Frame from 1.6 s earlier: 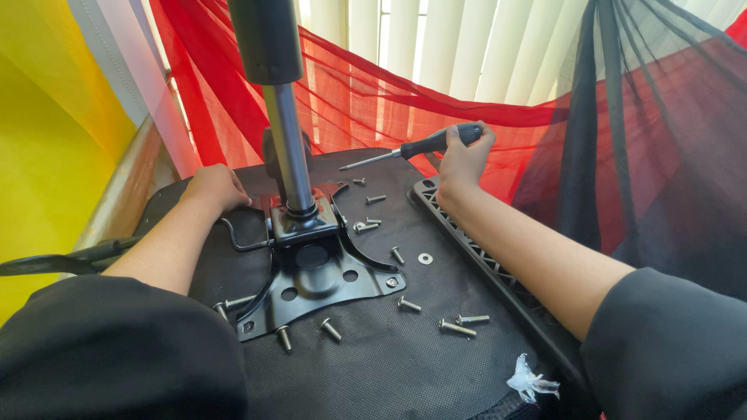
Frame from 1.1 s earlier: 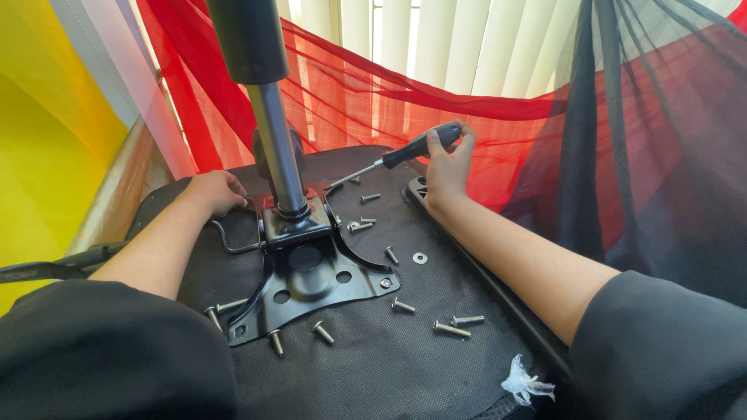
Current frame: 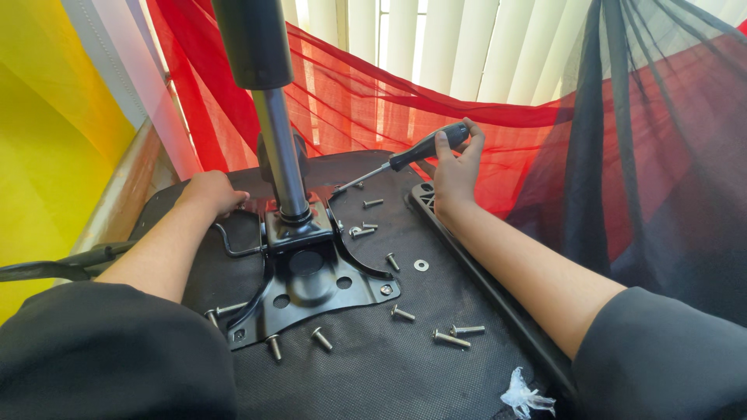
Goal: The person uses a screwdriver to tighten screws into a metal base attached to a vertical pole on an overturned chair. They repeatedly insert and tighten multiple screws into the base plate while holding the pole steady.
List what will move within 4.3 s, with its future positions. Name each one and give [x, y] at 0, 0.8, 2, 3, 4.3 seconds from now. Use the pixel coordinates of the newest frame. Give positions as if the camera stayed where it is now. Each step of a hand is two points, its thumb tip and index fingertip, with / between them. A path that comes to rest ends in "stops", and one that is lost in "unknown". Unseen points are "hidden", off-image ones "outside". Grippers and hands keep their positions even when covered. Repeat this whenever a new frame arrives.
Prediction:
left hand: [246, 196]/[225, 208] [245, 202]/[232, 203] [247, 201]/[231, 205] [247, 210]/[240, 203] [242, 197]/[246, 203]
right hand: [442, 136]/[463, 121] [446, 136]/[467, 121] [447, 136]/[469, 121] [455, 137]/[472, 127] [458, 139]/[478, 127]

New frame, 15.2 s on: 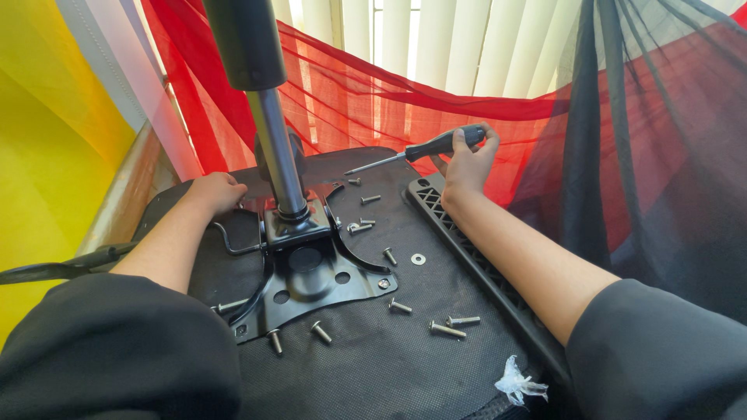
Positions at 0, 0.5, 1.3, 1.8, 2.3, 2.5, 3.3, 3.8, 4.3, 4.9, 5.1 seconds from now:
black-handled screwdriver: [421, 150] [420, 151] [421, 154] [419, 155] [422, 145] [437, 144] [427, 158] [441, 160] [426, 179] [402, 179] [393, 179]
silver screw with washer: hidden hidden hidden hidden hidden hidden [363, 309] [388, 328] stops
left hand: [242, 190]/[238, 201] [249, 205]/[245, 206] [193, 141]/[193, 142] [205, 183]/[205, 187] [291, 285]/[290, 273] [323, 312]/[325, 300] [363, 290]/[374, 290] [344, 277]/[344, 276] [395, 263]/[398, 249] [393, 265]/[392, 256] [394, 267]/[387, 255]
right hand: [459, 134]/[479, 123] [459, 134]/[480, 124] [457, 137]/[478, 126] [455, 138]/[477, 126] [462, 128]/[481, 119] [476, 129]/[496, 121] [470, 133]/[494, 119] [479, 119]/[506, 98] [443, 117]/[468, 74] [380, 107]/[414, 67] [376, 102]/[389, 71]

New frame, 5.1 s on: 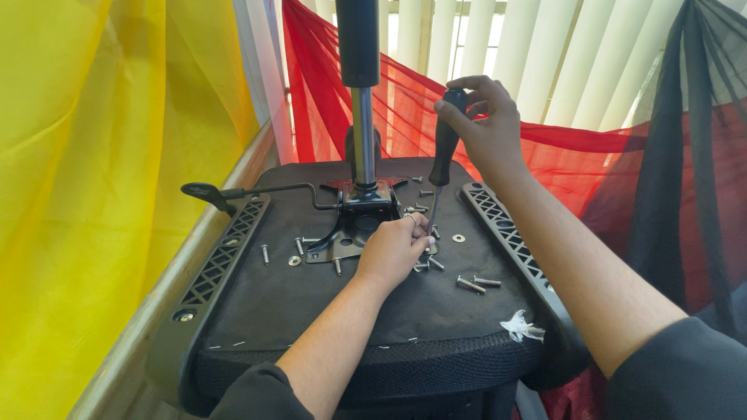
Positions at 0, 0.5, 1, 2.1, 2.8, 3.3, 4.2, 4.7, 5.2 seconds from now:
black-handled screwdriver: [441, 167] [434, 170] [456, 173] [450, 174] stops
left hand: [432, 240]/[427, 232] [424, 234]/[428, 231] [423, 239]/[429, 237] [426, 242]/[425, 238] [426, 239]/[422, 236] [418, 237]/[429, 236] [410, 246]/[424, 236] stops
right hand: [437, 107]/[451, 88] [442, 104]/[430, 86] [479, 114]/[472, 96] [458, 116]/[463, 100] [467, 114]/[462, 98] [463, 112]/[467, 104] [471, 104]/[462, 95] [472, 112]/[463, 91] [466, 112]/[465, 101]

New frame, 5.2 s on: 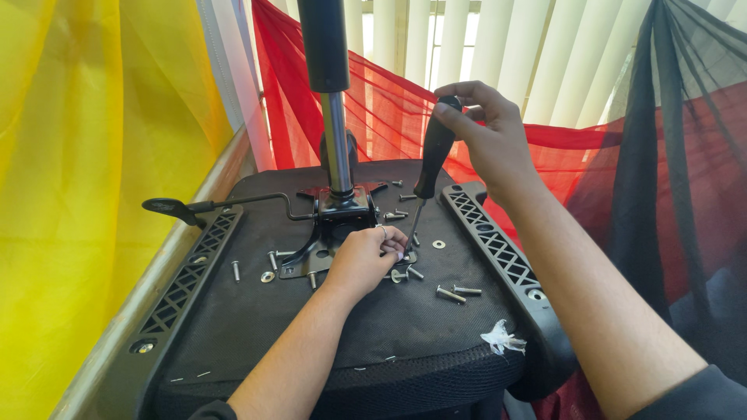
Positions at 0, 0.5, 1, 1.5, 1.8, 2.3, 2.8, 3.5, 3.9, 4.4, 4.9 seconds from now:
right hand: [438, 110]/[437, 98] [427, 126]/[440, 102] [440, 116]/[447, 98] [453, 117]/[445, 94] [444, 112]/[448, 98] [442, 113]/[443, 96] [445, 107]/[448, 96] [446, 105]/[449, 96] [460, 102]/[449, 89] [455, 108]/[453, 93] [457, 125]/[465, 101]

